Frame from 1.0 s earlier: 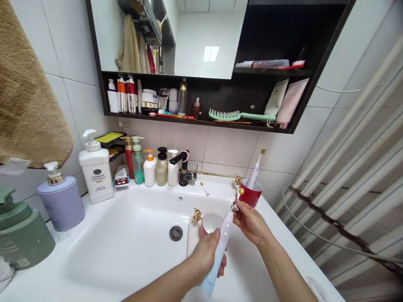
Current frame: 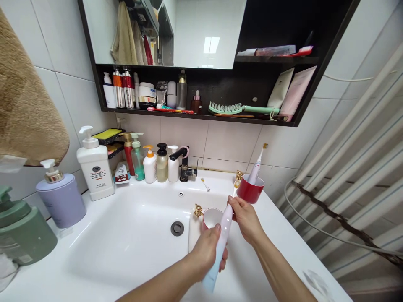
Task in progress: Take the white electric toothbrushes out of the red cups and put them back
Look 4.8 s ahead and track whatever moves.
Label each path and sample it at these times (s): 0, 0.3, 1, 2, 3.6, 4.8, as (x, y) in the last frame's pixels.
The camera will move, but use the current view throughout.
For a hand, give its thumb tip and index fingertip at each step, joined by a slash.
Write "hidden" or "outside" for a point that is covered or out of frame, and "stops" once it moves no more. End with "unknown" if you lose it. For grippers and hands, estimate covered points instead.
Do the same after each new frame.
white and pale blue electric toothbrush: (219, 247) (219, 245) (218, 212) (230, 167) stops
Hello Kitty electric toothbrush: (254, 174) (254, 174) (254, 174) (254, 174) (254, 174) (203, 200)
red cup with gold ornament: (211, 221) (211, 221) (216, 231) (227, 185) stops
red cup with gold ornament: (250, 189) (250, 189) (250, 189) (250, 189) hidden (211, 233)
white toothbrush head with yellow bristles: (232, 196) (234, 192) (223, 179) (233, 147) stops
white toothbrush head with yellow bristles: (263, 152) (263, 152) (263, 152) (263, 152) (263, 152) (197, 162)
left hand: (218, 221)/(227, 241) (218, 219)/(230, 241) (214, 238)/(217, 230) (229, 183)/(229, 180) (216, 191)/(225, 222) (210, 195)/(208, 192)
right hand: (230, 196)/(231, 207) (232, 195)/(231, 206) (216, 208)/(216, 210) (228, 167)/(229, 170) unknown

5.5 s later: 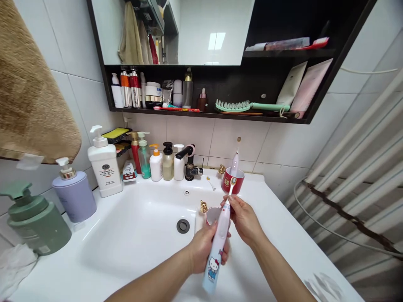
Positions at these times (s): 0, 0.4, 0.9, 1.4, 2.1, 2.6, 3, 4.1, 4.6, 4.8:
Hello Kitty electric toothbrush: (218, 246) (218, 248) (220, 251) (218, 252) (213, 238) (218, 244) (223, 261) (220, 256) (216, 252) (216, 251)
white toothbrush head with yellow bristles: (211, 183) (211, 183) (211, 183) (211, 183) (211, 183) (214, 182) (241, 199) (237, 195) stops
white toothbrush head with yellow bristles: (231, 188) (234, 190) (237, 192) (237, 194) (205, 183) stops
left hand: (215, 216)/(228, 235) (218, 218)/(229, 241) (219, 219)/(230, 244) (220, 220)/(230, 245) (203, 210)/(221, 229) (210, 215)/(224, 234) (221, 227)/(233, 251) (217, 222)/(231, 246) (218, 219)/(228, 242) (218, 218)/(228, 242)
right hand: (227, 197)/(222, 200) (230, 197)/(228, 200) (232, 198)/(231, 202) (234, 198)/(232, 201) (206, 185)/(204, 186) (214, 190)/(213, 189) (239, 200)/(239, 205) (232, 201)/(232, 212) (229, 201)/(226, 210) (229, 201)/(225, 208)

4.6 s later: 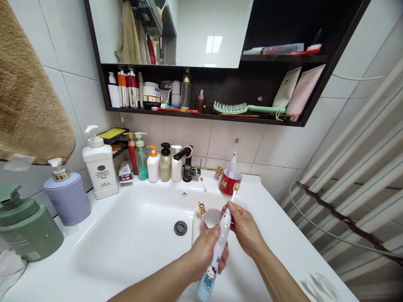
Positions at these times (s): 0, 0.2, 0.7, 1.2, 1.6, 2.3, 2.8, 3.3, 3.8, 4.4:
white and pale blue electric toothbrush: (232, 168) (232, 168) (232, 168) (232, 168) (232, 168) (232, 168) (223, 209) (236, 205) (222, 238) (223, 243)
Hello Kitty electric toothbrush: (215, 254) (215, 253) (214, 236) (225, 212) (260, 192) (261, 174) stops
red cup with gold ornament: (230, 182) (230, 182) (230, 182) (230, 182) (230, 182) (238, 180) (226, 229) (217, 220) stops
red cup with gold ornament: (212, 221) (212, 221) (212, 221) (219, 231) (259, 215) (258, 191) stops
white toothbrush head with yellow bristles: (236, 146) (236, 146) (236, 146) (236, 146) (236, 146) (236, 146) (228, 175) (262, 166) (243, 186) (243, 188)
white toothbrush head with yellow bristles: (234, 194) (234, 194) (231, 185) (231, 184) (271, 161) (268, 152) stops
left hand: (217, 220)/(227, 244) (217, 220)/(227, 244) (213, 212)/(221, 226) (217, 240)/(220, 236) (259, 218)/(258, 213) (243, 185)/(244, 176) (226, 230)/(227, 223) (219, 222)/(219, 214) (227, 221)/(228, 235) (227, 222)/(231, 239)
right hand: (228, 203)/(225, 211) (228, 202)/(224, 210) (224, 206)/(219, 201) (224, 205)/(221, 205) (262, 181)/(256, 181) (264, 166)/(264, 165) (225, 197)/(224, 192) (243, 192)/(241, 187) (238, 194)/(232, 195) (238, 196)/(234, 199)

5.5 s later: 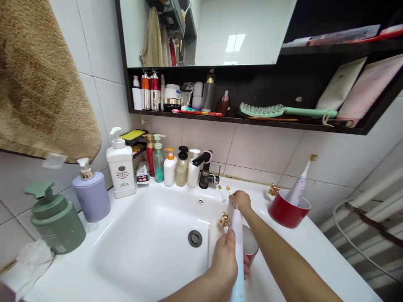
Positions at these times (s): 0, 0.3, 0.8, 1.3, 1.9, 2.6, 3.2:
white and pale blue electric toothbrush: (237, 256) (236, 253) (255, 286) (254, 284) (252, 281) (249, 282) (251, 278)
white toothbrush head with yellow bristles: (222, 193) (221, 192) (278, 213) (276, 215) (272, 207) (269, 209) (271, 203)
left hand: (230, 225)/(242, 241) (228, 223)/(240, 238) (256, 252)/(263, 275) (258, 253)/(265, 274) (254, 245)/(268, 273) (254, 245)/(262, 266) (250, 243)/(267, 272)
right hand: (231, 197)/(230, 197) (222, 195)/(221, 193) (274, 217)/(272, 218) (276, 217)/(274, 221) (274, 217)/(269, 223) (266, 219)/(262, 227) (271, 218)/(266, 222)

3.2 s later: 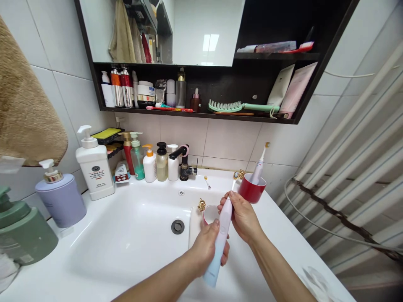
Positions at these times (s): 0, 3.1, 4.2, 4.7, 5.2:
white and pale blue electric toothbrush: (219, 243) (224, 166) stops
red cup with gold ornament: (211, 218) (236, 185) (225, 177) stops
white toothbrush head with yellow bristles: (234, 183) (220, 146) (227, 143) stops
left hand: (215, 215)/(228, 235) (247, 185)/(241, 180) (228, 178)/(219, 159) (251, 171)/(242, 160) (225, 174)/(237, 206)
right hand: (230, 193)/(228, 197) (242, 201)/(247, 188) (245, 193)/(252, 175) (284, 186)/(274, 163) (262, 175)/(259, 191)

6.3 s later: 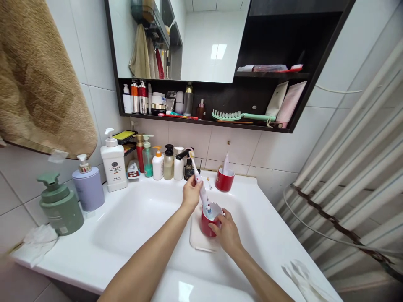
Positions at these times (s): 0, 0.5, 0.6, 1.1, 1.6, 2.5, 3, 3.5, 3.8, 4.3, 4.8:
Hello Kitty electric toothbrush: (204, 197) (209, 246) (210, 247) (209, 244) (210, 245) (215, 235) (215, 248) (213, 254) (213, 252) (212, 248) (209, 245)
red cup with gold ornament: (211, 221) (207, 212) stops
white toothbrush head with yellow bristles: (209, 183) (209, 183) (209, 183) (209, 183) (209, 183) (205, 181) (220, 186) (225, 190) (225, 188) stops
white toothbrush head with yellow bristles: (193, 161) (214, 185) (217, 189) (227, 189) (229, 189) (203, 182) stops
left hand: (201, 183)/(201, 176) (212, 210)/(215, 209) (211, 209)/(217, 216) (209, 207)/(220, 228) (210, 208)/(220, 227) (200, 205)/(215, 220) (203, 206)/(218, 225) (209, 211)/(223, 232) (209, 211)/(223, 231) (206, 208)/(220, 228) (208, 206)/(218, 225)
right hand: (213, 224)/(213, 225) (214, 194)/(207, 196) (213, 193)/(209, 197) (221, 193)/(219, 198) (222, 193)/(220, 198) (205, 181)/(204, 181) (217, 190)/(216, 193) (222, 192)/(223, 198) (222, 192)/(222, 199) (219, 193)/(220, 202) (219, 193)/(218, 202)

